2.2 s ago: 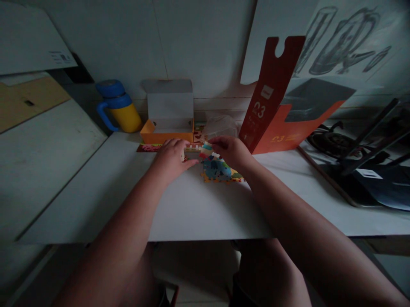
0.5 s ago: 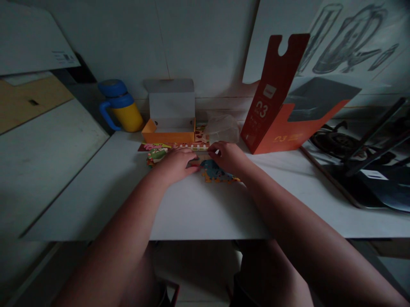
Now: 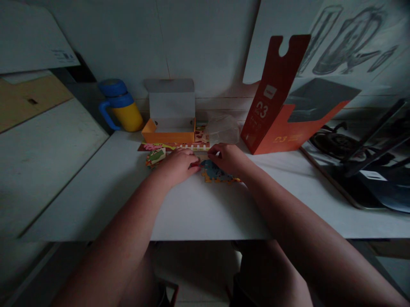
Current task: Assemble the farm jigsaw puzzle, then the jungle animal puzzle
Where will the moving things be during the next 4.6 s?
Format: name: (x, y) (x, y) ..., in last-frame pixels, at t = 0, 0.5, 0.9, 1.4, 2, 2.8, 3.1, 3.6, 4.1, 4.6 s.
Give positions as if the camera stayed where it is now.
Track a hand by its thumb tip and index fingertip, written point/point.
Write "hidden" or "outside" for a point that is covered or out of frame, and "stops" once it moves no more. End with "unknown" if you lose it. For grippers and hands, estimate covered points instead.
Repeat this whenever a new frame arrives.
green treetop puzzle piece: (157, 155) (157, 155) (157, 155) (169, 152) (186, 148) hidden hidden hidden hidden hidden
cream puzzle piece with turquoise cloud: hidden hidden hidden hidden hidden hidden (162, 156) (190, 152) (186, 159) (186, 159)
left hand: (199, 168)/(199, 166) (200, 167)/(201, 168) (194, 163)/(193, 154) unknown
right hand: (211, 155)/(209, 156) (211, 155)/(210, 157) (212, 156)/(210, 157) (212, 156)/(210, 158) (211, 156)/(209, 158) (220, 151)/(220, 155) (223, 151)/(224, 154) (222, 153)/(223, 154) stops

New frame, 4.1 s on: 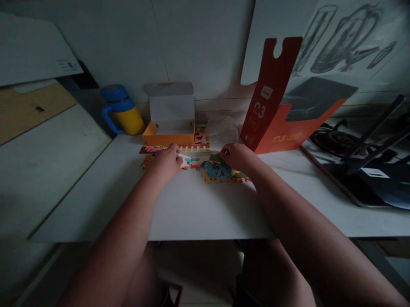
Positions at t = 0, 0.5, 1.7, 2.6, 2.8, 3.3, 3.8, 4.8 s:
green treetop puzzle piece: hidden hidden hidden hidden hidden (195, 156) (173, 161) (178, 164)
left hand: (180, 158)/(180, 154) (181, 158)/(180, 161) (190, 164)/(192, 165) (169, 161)/(176, 158) (162, 162)/(169, 160) (201, 159)/(202, 155) (172, 158)/(173, 158) (179, 163)/(174, 158)
right hand: (220, 154)/(222, 156) (220, 154)/(221, 156) (220, 154)/(222, 156) (219, 155)/(221, 157) (220, 155)/(221, 157) (201, 158)/(202, 160) (207, 158)/(207, 159) (207, 162)/(208, 164)

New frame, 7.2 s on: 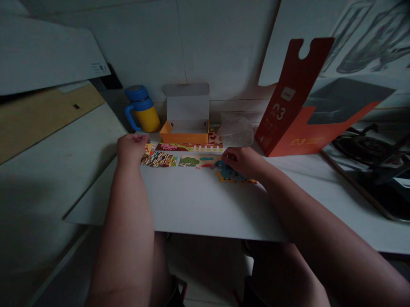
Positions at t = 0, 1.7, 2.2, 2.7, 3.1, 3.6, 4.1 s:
orange puzzle piece with tree trunk: hidden hidden hidden hidden (185, 148) (205, 166) (194, 158)
right hand: (224, 159)/(224, 160) (228, 149)/(228, 151) (228, 150)/(227, 153) (229, 153)/(227, 156) (227, 153)/(226, 156) (222, 153)/(222, 157) (223, 151)/(224, 156)

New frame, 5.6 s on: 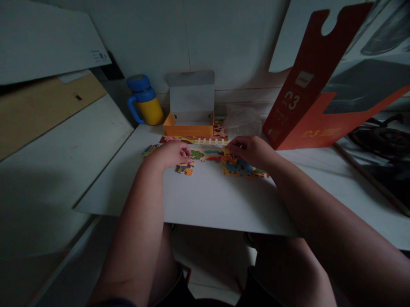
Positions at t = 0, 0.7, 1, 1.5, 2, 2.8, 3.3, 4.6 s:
orange tiger puzzle piece: (228, 159) (227, 158) (227, 159) (224, 161) (225, 161) (217, 164) (200, 165) (198, 166)
left hand: (192, 164)/(189, 158) (190, 176)/(191, 160) (191, 173)/(190, 158) (191, 171)/(191, 159) (189, 173)/(189, 159) (189, 173)/(191, 161) (189, 174)/(191, 162) (191, 163)/(190, 162)
right hand: (229, 147)/(228, 151) (228, 148)/(229, 151) (228, 148)/(228, 151) (227, 151)/(227, 154) (225, 152)/(225, 154) (217, 155)/(218, 158) (205, 162)/(202, 159) (206, 164)/(205, 163)

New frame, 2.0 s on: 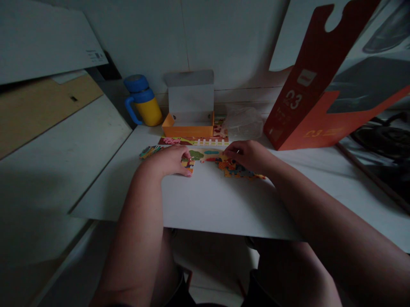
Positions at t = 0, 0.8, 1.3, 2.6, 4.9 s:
orange tiger puzzle piece: (226, 163) (217, 166) (199, 167) (198, 168) (202, 170)
left hand: (189, 175)/(189, 160) (189, 175)/(191, 163) (189, 176)/(191, 164) (191, 165)/(189, 164) (167, 124)/(166, 123)
right hand: (226, 153)/(226, 155) (218, 157)/(218, 159) (205, 164)/(202, 160) (206, 166)/(205, 165) (257, 275)/(256, 286)

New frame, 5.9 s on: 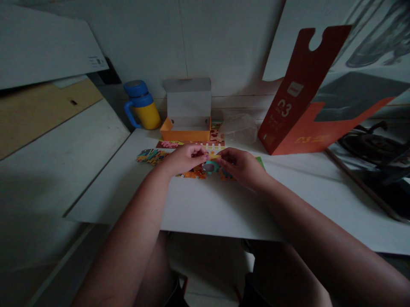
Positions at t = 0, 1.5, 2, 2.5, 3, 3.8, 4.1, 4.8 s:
turquoise and yellow puzzle piece with gray animal: (211, 165) (197, 190) stops
turquoise and gray puzzle piece: hidden hidden hidden hidden hidden (152, 160) (176, 188) (178, 189)
left hand: (211, 159)/(208, 161) (199, 181)/(192, 177) (189, 150)/(183, 155) (150, 139)/(151, 146) (150, 153)/(140, 157) (155, 156)/(148, 150) (184, 187)/(185, 176) (190, 179)/(189, 174)

